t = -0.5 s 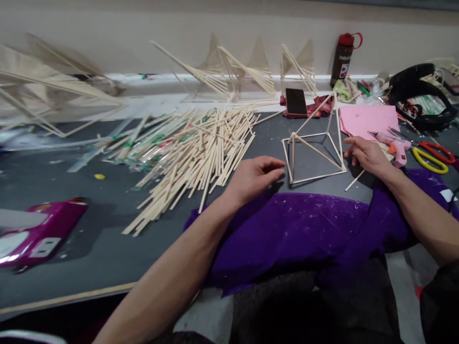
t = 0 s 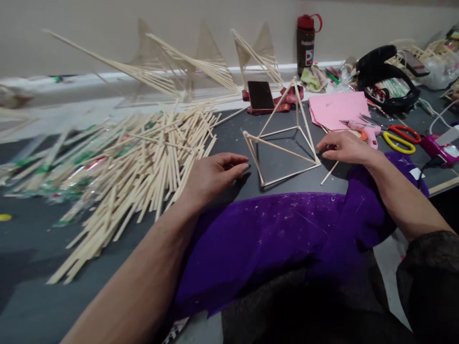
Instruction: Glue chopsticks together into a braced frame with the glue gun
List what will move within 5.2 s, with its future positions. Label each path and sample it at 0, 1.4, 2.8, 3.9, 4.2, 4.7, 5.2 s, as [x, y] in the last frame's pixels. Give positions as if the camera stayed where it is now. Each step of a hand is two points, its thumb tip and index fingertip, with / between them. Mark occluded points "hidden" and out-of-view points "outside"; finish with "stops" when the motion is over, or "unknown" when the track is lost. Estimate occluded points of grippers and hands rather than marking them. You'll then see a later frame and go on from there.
braced chopstick frame: [283, 143] [277, 139] [283, 136] [278, 137] stops
left hand: [248, 168]/[248, 165] [234, 156]/[240, 152] unknown
right hand: [325, 154]/[316, 153] [321, 151]/[320, 152] [307, 163]/[308, 167] [308, 156]/[307, 156] [294, 183]/[291, 173] [293, 173]/[295, 170] [314, 160]/[310, 158]

